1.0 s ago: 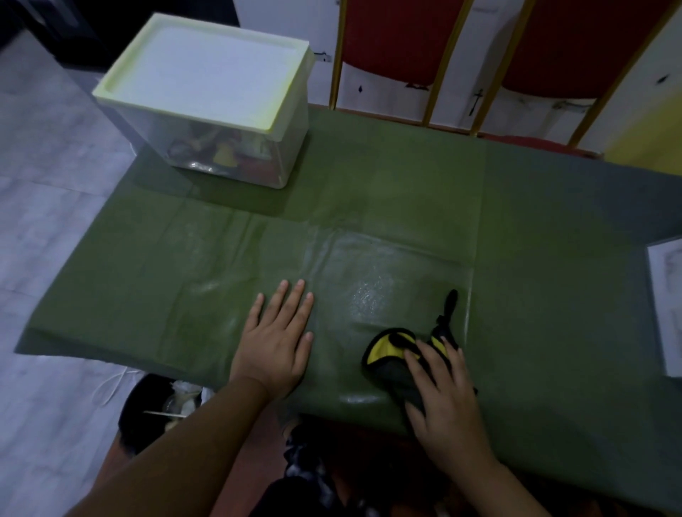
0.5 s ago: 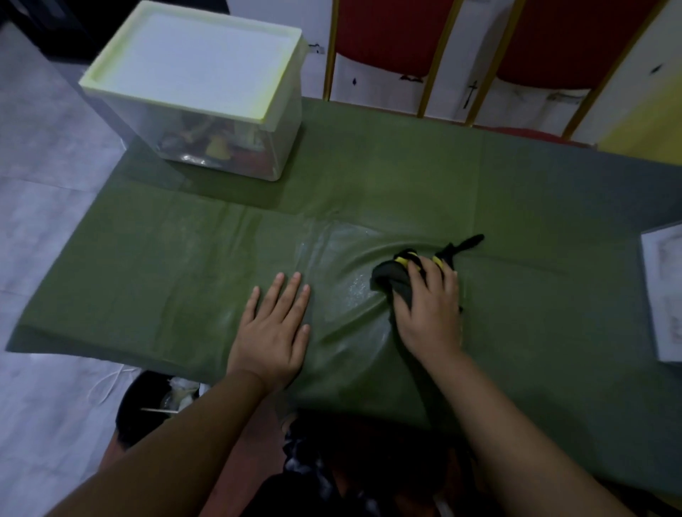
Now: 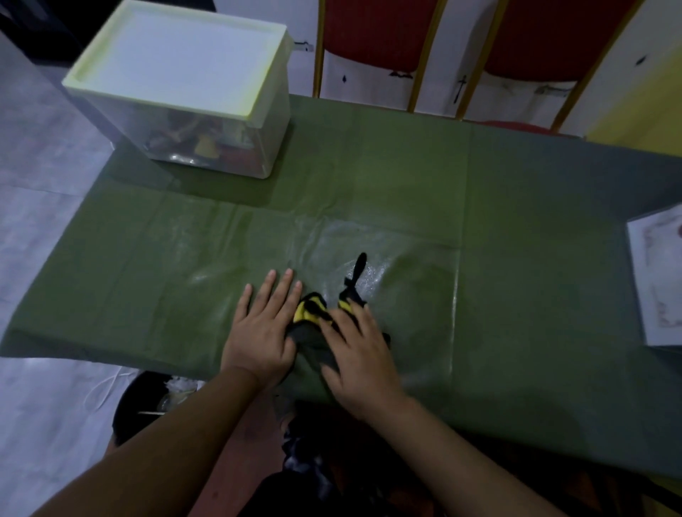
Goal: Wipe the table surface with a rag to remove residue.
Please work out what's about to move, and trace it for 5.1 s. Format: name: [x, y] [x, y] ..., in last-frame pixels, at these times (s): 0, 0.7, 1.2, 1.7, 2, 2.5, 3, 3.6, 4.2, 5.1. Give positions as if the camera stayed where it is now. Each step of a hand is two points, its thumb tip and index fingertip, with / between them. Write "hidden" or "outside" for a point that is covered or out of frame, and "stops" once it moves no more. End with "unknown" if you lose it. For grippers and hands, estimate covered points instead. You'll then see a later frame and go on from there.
dark green and yellow rag: [330, 325] [453, 316] [415, 252] [334, 299] [334, 346] [375, 388] [388, 297] [371, 312] [384, 322] [429, 321]
left hand: [292, 327]/[296, 282] [297, 320]/[294, 282] [297, 320]/[294, 282] [295, 320]/[295, 283] [295, 319]/[294, 282] [295, 320]/[294, 282] [295, 320]/[294, 282] [298, 319]/[296, 283] [374, 313]/[358, 307] [414, 311]/[404, 295]
right hand: [324, 364]/[326, 322] [452, 341]/[455, 308] [398, 269]/[414, 246] [331, 327]/[332, 292] [336, 387]/[328, 341] [385, 430]/[367, 379] [386, 327]/[386, 290] [379, 324]/[402, 282] [402, 337]/[421, 329] [452, 322]/[452, 310]

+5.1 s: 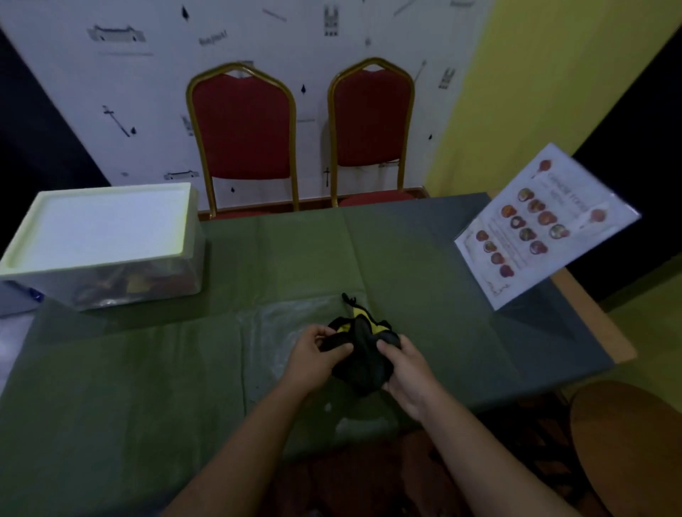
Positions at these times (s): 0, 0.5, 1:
dark green and yellow rag: [361, 350] [498, 358] outside
left hand: [348, 346]/[338, 338] [479, 354]/[478, 340] [659, 423]/[655, 387]
right hand: [376, 344]/[374, 336] [529, 362]/[522, 350] outside

